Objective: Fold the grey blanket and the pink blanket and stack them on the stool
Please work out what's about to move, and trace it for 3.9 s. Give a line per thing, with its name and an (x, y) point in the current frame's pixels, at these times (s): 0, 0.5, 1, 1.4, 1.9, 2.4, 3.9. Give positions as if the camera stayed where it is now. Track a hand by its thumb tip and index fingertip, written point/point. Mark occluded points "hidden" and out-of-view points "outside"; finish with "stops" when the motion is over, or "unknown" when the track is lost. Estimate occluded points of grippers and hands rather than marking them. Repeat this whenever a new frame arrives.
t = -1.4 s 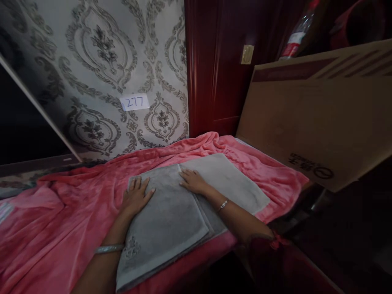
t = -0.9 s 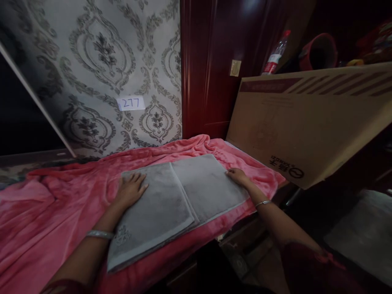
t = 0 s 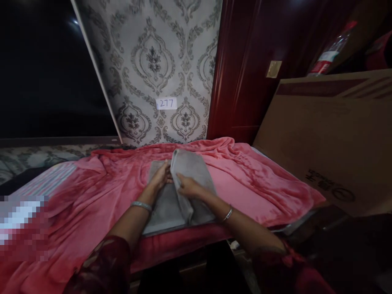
left hand: (172, 160)/(179, 167) (176, 170)/(177, 167) (170, 173)/(171, 173) (165, 186)/(166, 176) (166, 188)/(161, 177) (162, 188)/(162, 176) (174, 164)/(173, 161)
right hand: (181, 190)/(175, 178) (173, 218)/(171, 203) (182, 214)/(179, 206) (185, 226)/(177, 212) (187, 223)/(181, 221) (186, 209)/(183, 198) (179, 206)/(175, 190)

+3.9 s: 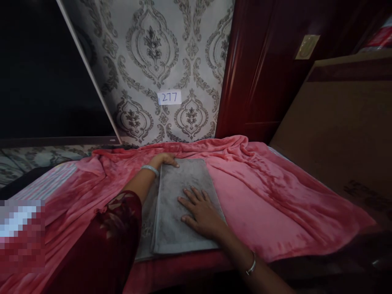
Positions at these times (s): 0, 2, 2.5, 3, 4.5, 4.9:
grey blanket: (183, 204) (172, 216) (176, 205) (178, 211) (181, 213) (181, 213)
right hand: (180, 220)/(177, 200) (212, 200)/(211, 189) (215, 194)/(215, 173) (211, 198)/(214, 178) (195, 186)/(198, 176) (161, 219)/(163, 200)

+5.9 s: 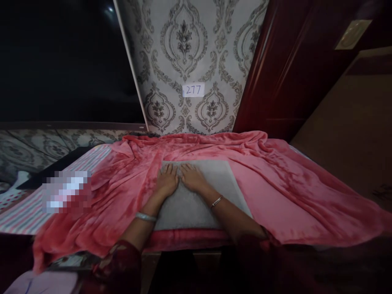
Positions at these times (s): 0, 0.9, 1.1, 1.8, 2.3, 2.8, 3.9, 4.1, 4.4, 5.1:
grey blanket: (201, 193) (201, 193) (201, 193) (201, 193) (201, 193) (201, 193) (205, 179) (210, 177) (212, 195) (221, 202)
left hand: (176, 174)/(176, 165) (176, 185)/(178, 173) (177, 200)/(178, 186) (168, 193)/(170, 181) (171, 205)/(171, 190) (170, 202)/(169, 188) (166, 173)/(166, 169) (180, 191)/(180, 185) (190, 206)/(187, 197) (168, 206)/(176, 197)
right hand: (180, 174)/(177, 165) (187, 198)/(188, 182) (184, 213)/(184, 193) (201, 189)/(197, 175) (176, 174)/(177, 165) (232, 171)/(233, 165) (235, 153)/(231, 150) (243, 143)/(240, 136) (254, 194)/(252, 192) (244, 211)/(238, 207)

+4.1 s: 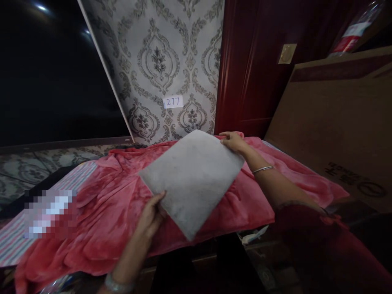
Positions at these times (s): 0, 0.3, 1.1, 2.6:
grey blanket: (193, 178) (198, 195) (205, 198) hidden
left hand: (167, 195)/(167, 190) (179, 208)/(176, 201) (158, 211)/(165, 202) outside
right hand: (220, 145)/(217, 139) (233, 188)/(233, 187) (225, 203)/(221, 201) unknown

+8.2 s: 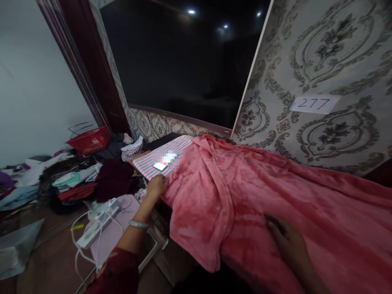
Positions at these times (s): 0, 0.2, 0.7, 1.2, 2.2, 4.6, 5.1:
pink blanket: (282, 214) (283, 212) (274, 210) (274, 210) (275, 212) hidden (271, 211)
smartphone with lit screen: (165, 161) (165, 161) (166, 161) (163, 157) (159, 152) stops
left hand: (167, 180)/(165, 181) (172, 181)/(171, 182) (163, 169)/(158, 161) (162, 164)/(156, 154) (180, 167)/(180, 172) unknown

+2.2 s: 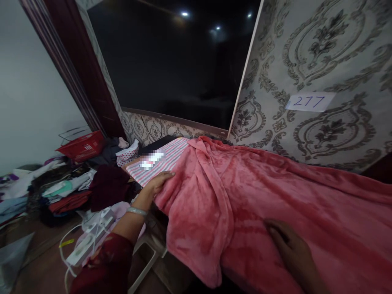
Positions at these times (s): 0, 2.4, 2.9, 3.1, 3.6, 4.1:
pink blanket: (276, 216) hidden (272, 214) (266, 212) (256, 207) (272, 212)
right hand: (271, 227)/(264, 223) (270, 226)/(260, 222) (270, 226)/(260, 222) (270, 227)/(261, 223) (271, 230)/(261, 222) (267, 220)/(258, 216)

